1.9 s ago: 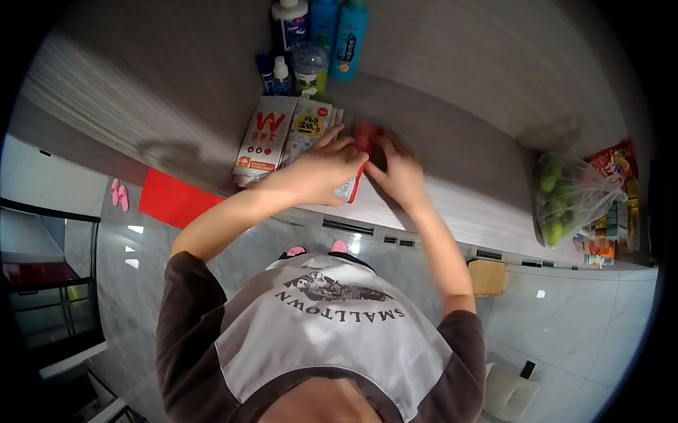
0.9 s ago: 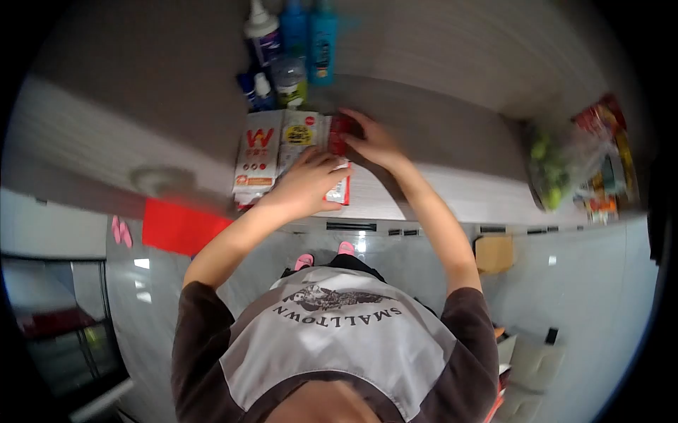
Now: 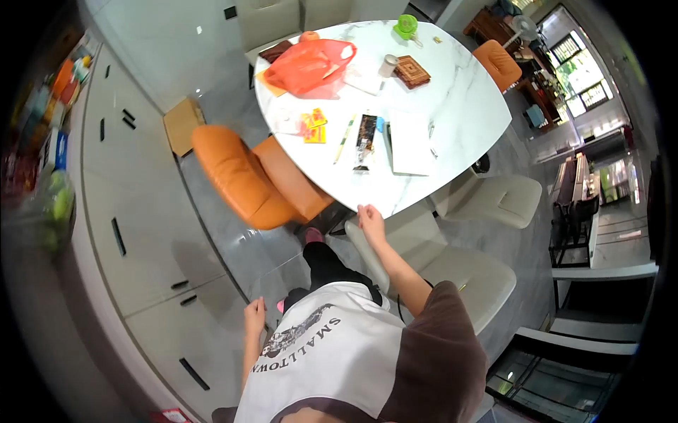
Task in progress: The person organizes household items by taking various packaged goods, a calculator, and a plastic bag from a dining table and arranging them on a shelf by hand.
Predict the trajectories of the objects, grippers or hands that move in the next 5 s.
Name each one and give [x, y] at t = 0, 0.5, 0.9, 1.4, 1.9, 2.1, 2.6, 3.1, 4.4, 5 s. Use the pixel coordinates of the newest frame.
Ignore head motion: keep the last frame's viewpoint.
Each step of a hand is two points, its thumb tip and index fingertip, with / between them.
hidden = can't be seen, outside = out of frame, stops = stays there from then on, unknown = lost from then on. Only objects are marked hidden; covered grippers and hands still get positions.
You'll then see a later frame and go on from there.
long black and white packet: [364, 142] [369, 128] [368, 130] [307, 134] [163, 348] [150, 389] outside [143, 417] [154, 418] outside
wrapped chopsticks: [344, 140] [344, 140] [350, 129] [297, 146] [168, 350] [157, 392] outside outside outside outside
left hand: [261, 298]/[263, 309] [332, 163]/[328, 164] [345, 149]/[341, 142] [303, 160]/[301, 159] [187, 354]/[186, 345] [169, 393]/[167, 386] outside outside outside outside
right hand: [358, 207]/[359, 215] [360, 142]/[373, 136] [364, 144]/[374, 134] [306, 152]/[304, 145] [179, 350]/[175, 348] [162, 391]/[160, 389] outside [143, 422]/[142, 420] outside/[149, 420] outside

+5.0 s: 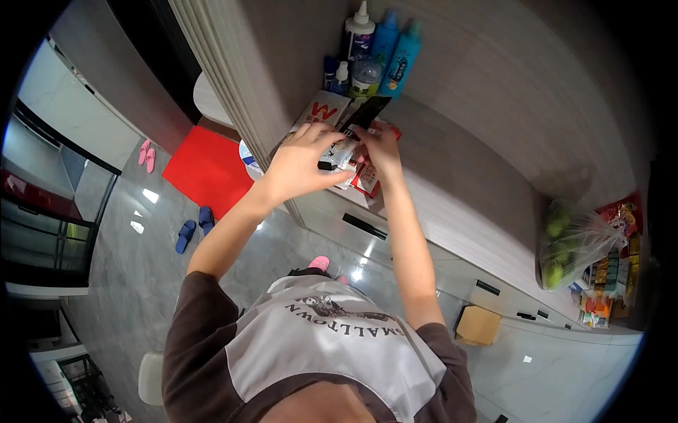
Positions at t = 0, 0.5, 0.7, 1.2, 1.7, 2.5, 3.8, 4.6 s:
long black and white packet: [352, 132] [322, 129] [343, 137] [358, 127] stops
left hand: [346, 172]/[342, 137] [299, 175]/[312, 151] [311, 179]/[322, 156] [344, 182]/[349, 151] [336, 270]/[336, 266] [336, 328]/[325, 325] outside outside
right hand: [358, 128]/[364, 125] [333, 123]/[341, 117] [353, 133]/[362, 127] [372, 129]/[392, 122] [429, 269]/[423, 272] outside outside outside

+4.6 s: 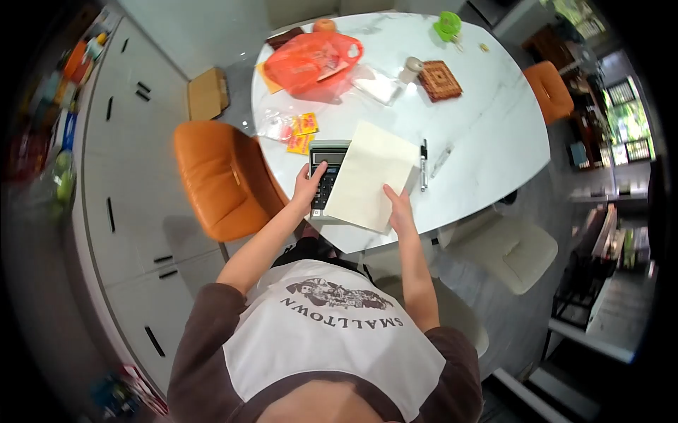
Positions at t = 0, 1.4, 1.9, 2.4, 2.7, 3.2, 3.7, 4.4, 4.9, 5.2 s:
cream notebook: [372, 177] [72, 249] [66, 243] [78, 249] [78, 249] [76, 244] stops
desk calculator: [327, 180] [118, 340] [76, 276] [72, 248] [70, 251] [67, 247] stops
left hand: [324, 163]/[324, 166] [108, 358]/[108, 353] [63, 291]/[69, 286] [65, 261]/[68, 266] [61, 267]/[64, 270] [57, 263]/[59, 261] [57, 262]/[59, 263] [58, 277]/[60, 267] [73, 266]/[79, 265] [125, 213]/[137, 218]
right hand: [385, 186]/[389, 177] [69, 242]/[67, 233] [63, 238]/[58, 228] [58, 234]/[62, 232] [56, 237]/[58, 233] [54, 233]/[58, 229] [52, 234]/[57, 229] [146, 223]/[146, 224] [204, 235]/[202, 234] [303, 211]/[297, 207]

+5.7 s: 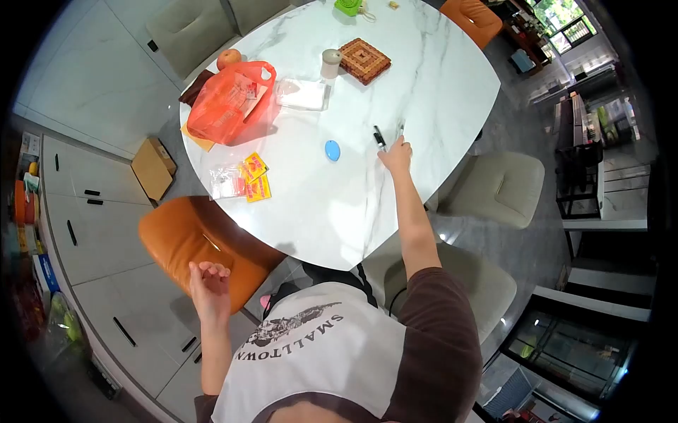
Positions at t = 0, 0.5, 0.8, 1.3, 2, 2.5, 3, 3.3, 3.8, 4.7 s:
pair of pens: [388, 143] [322, 190] [238, 319] [177, 370] [119, 395] [123, 402] stops
red plastic bag: [232, 103] [232, 103] [232, 103] [232, 103] [232, 103] [232, 103] [232, 103] [228, 106] [213, 100] [120, 406]
left hand: [189, 264]/[206, 270] [198, 262]/[214, 248] [184, 306]/[196, 289] [165, 399]/[158, 386] outside outside [165, 351]/[168, 340] [174, 340]/[177, 330] [177, 327]/[181, 319] outside
right hand: [383, 152]/[400, 137] [308, 193]/[307, 191] [237, 334]/[236, 332] [187, 383]/[186, 381] [124, 398]/[119, 393] [127, 401]/[119, 398] [218, 122]/[235, 84] [249, 90]/[258, 63] [194, 64]/[183, 53] unknown

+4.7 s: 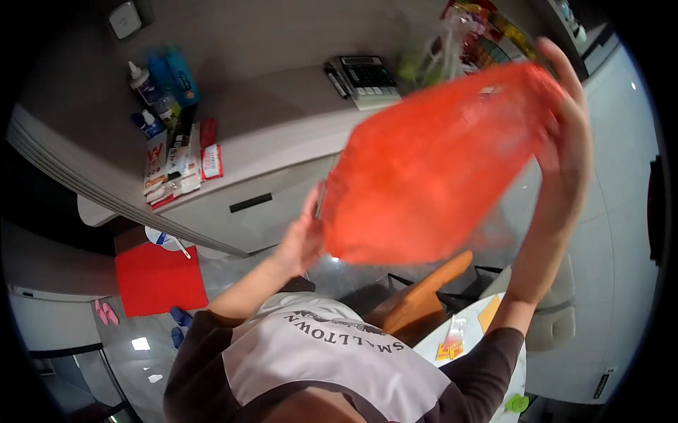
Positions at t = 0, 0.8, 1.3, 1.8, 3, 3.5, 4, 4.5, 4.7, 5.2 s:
red plastic bag: [429, 174] [293, 61] [294, 70] [289, 65] [293, 61] [286, 70] [297, 56] [317, 38] [302, 49] [301, 51]
left hand: [304, 211]/[322, 181] [292, 99]/[258, 61] [288, 105]/[258, 68] [292, 102]/[264, 68] [223, 80]/[222, 75] [298, 124]/[295, 87] [294, 97]/[304, 74] [317, 95]/[320, 74] [306, 94]/[308, 73] [456, 294]/[464, 291]
right hand: [541, 81]/[531, 45] [286, 13]/[278, 8] [313, 63]/[337, 19] [287, 82]/[304, 62] outside outside outside [383, 120]/[387, 97] [425, 268]/[425, 261] [458, 351]/[455, 361]

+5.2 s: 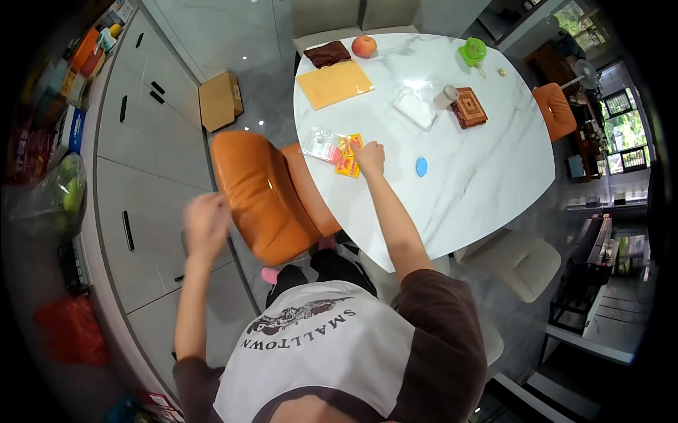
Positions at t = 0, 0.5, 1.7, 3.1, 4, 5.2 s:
yellow sachets: [350, 155] [379, 152] [350, 192] [121, 367] [130, 390] [131, 391]
small clear plastic pouch: [323, 146] [324, 143] [276, 168] [105, 370] [108, 377] [108, 379]
left hand: [223, 210]/[220, 198] [349, 170]/[352, 157] [263, 186]/[258, 179] [102, 388]/[95, 384] [104, 394]/[104, 395] [102, 395]/[101, 396]
right hand: [356, 145]/[372, 148] [382, 149]/[383, 149] [361, 180]/[349, 173] [120, 367]/[112, 359] [126, 393]/[118, 381] [127, 391]/[121, 388]

